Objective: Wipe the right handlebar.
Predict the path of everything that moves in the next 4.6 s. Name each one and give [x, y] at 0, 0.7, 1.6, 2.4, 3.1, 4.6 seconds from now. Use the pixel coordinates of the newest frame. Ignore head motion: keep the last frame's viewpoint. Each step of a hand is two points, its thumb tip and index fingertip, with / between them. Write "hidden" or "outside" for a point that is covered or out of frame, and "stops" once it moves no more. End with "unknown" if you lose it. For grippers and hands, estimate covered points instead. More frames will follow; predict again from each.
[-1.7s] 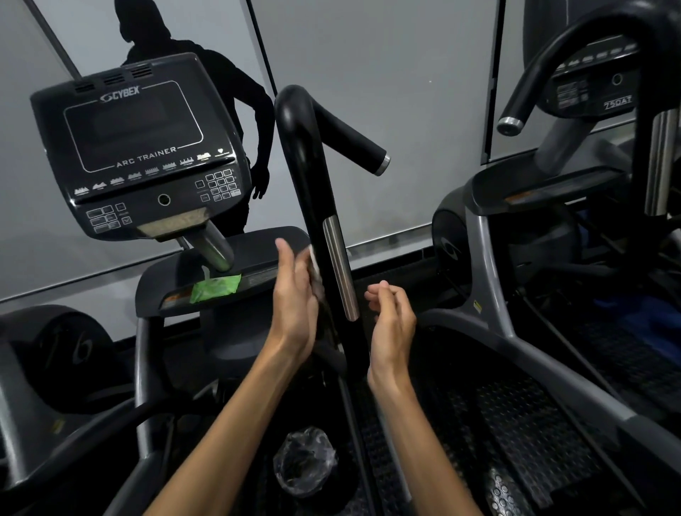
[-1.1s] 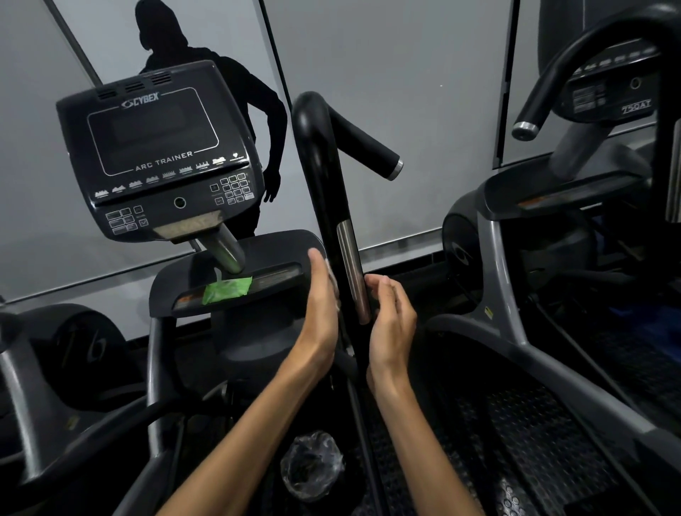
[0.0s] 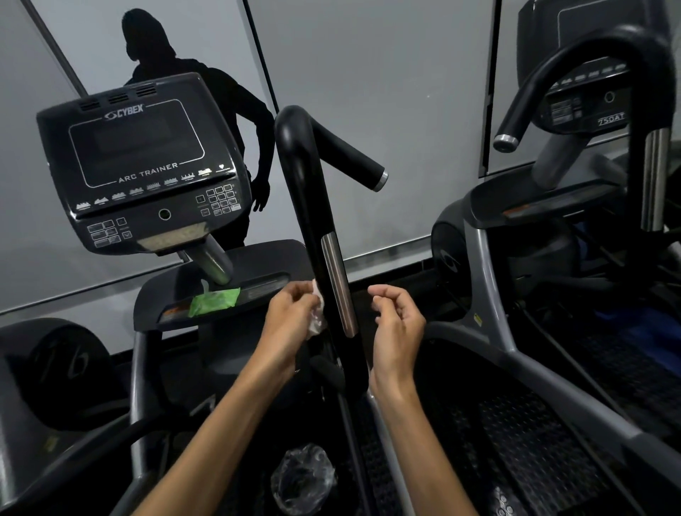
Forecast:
white cleaning wipe: [316, 309] [364, 306] [321, 242] [335, 305] [359, 301] [331, 314]
left hand: [316, 300]/[326, 293] [340, 299]/[345, 286] [307, 294]/[314, 279] [314, 308]/[318, 267] [323, 319]/[319, 277] [320, 320]/[328, 304]
right hand: [376, 301]/[369, 292] [362, 292]/[365, 283] [341, 252]/[327, 239] [346, 318]/[340, 304] [359, 307]/[350, 296] [321, 321]/[330, 298]

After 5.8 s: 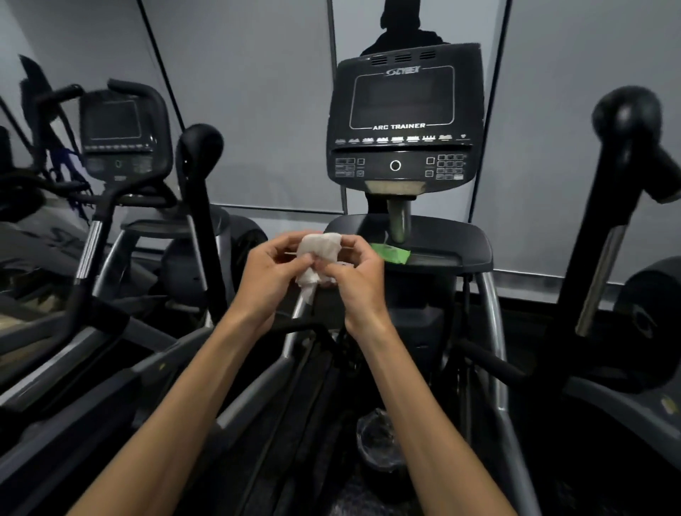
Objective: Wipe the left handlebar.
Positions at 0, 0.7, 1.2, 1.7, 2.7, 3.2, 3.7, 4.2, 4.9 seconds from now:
white cleaning wipe: [318, 259] [169, 231] [139, 219] [159, 179] [190, 167] [185, 166] [186, 181] [182, 168] [186, 171]
left hand: [312, 260]/[321, 238] [160, 223]/[164, 215] [124, 198]/[144, 204] [153, 167]/[160, 161] [183, 186]/[185, 171] [184, 174]/[183, 170] [183, 190]/[185, 183] [179, 170]/[183, 171] [181, 181]/[183, 173]
right hand: [313, 267]/[326, 248] [179, 215]/[181, 214] [149, 198]/[149, 196] [159, 173]/[162, 165] [167, 139]/[168, 136] [185, 146]/[186, 151] [189, 143]/[180, 148] [190, 146]/[188, 150] [197, 140]/[196, 146]

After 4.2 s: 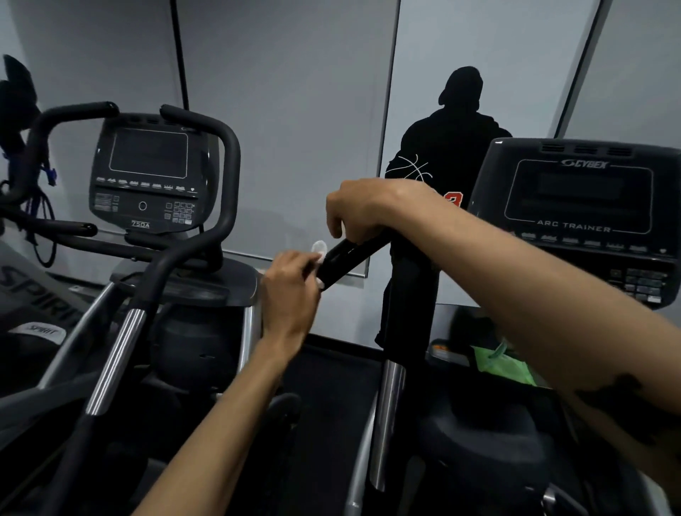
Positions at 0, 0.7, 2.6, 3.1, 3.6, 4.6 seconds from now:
white cleaning wipe: [319, 255] [320, 259] [333, 250] [304, 281] [301, 283] [322, 300]
left hand: [316, 258]/[317, 258] [309, 272]/[317, 261] [317, 263]/[336, 252] [298, 296]/[306, 285] [300, 289]/[313, 283] [321, 296]/[341, 283]
right hand: [355, 230]/[338, 232] [368, 223]/[354, 228] [382, 322]/[374, 316] unknown

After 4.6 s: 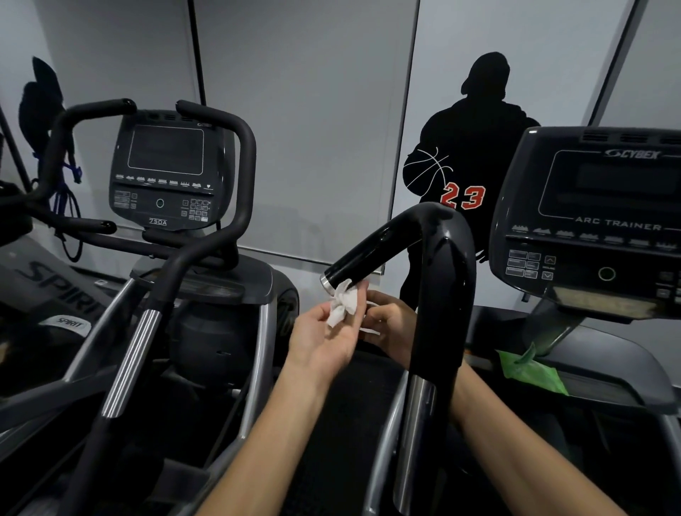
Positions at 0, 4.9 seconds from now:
white cleaning wipe: [342, 303] [429, 195]
left hand: [340, 299]/[361, 286] [346, 269]/[343, 259]
right hand: [369, 331]/[352, 303] [431, 216]/[414, 211]

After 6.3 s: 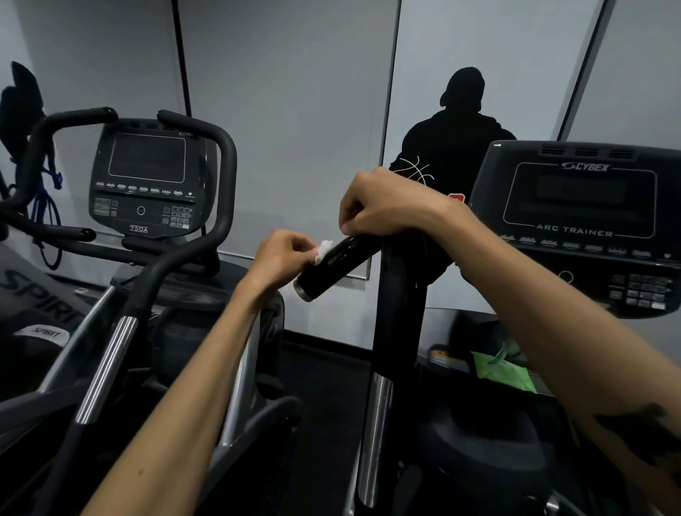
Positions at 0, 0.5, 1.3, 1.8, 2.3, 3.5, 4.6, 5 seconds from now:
white cleaning wipe: [323, 251] [327, 249] [357, 242] [345, 253] [336, 262] [361, 250] [360, 246] [366, 252]
left hand: [331, 250]/[324, 257] [326, 261]/[326, 260] [350, 259]/[354, 259] [346, 266]/[350, 260] [334, 272]/[341, 267] [357, 254]/[361, 239] [353, 254]/[358, 266] [355, 224]/[365, 216]
right hand: [349, 223]/[341, 227] [357, 209]/[346, 218] [357, 193]/[342, 196] [352, 191]/[344, 196] [352, 194]/[344, 200] [372, 187]/[359, 181] stops

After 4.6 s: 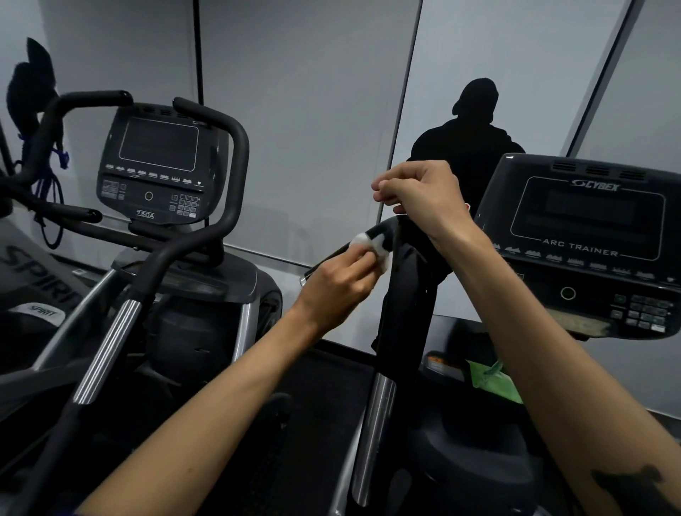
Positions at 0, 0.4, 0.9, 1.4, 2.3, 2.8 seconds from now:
white cleaning wipe: [370, 247] [375, 253] [375, 251] [385, 199] [371, 224] [392, 213]
left hand: [364, 254]/[367, 266] [366, 224]/[377, 218] [374, 225]/[387, 217] [374, 171]/[369, 167] [343, 238]/[364, 222] [374, 217]/[388, 213]
right hand: [386, 188]/[374, 186] [390, 186]/[376, 187] [402, 182]/[389, 181] [383, 164]/[390, 155] [376, 223]/[362, 224] [400, 228]/[384, 217]

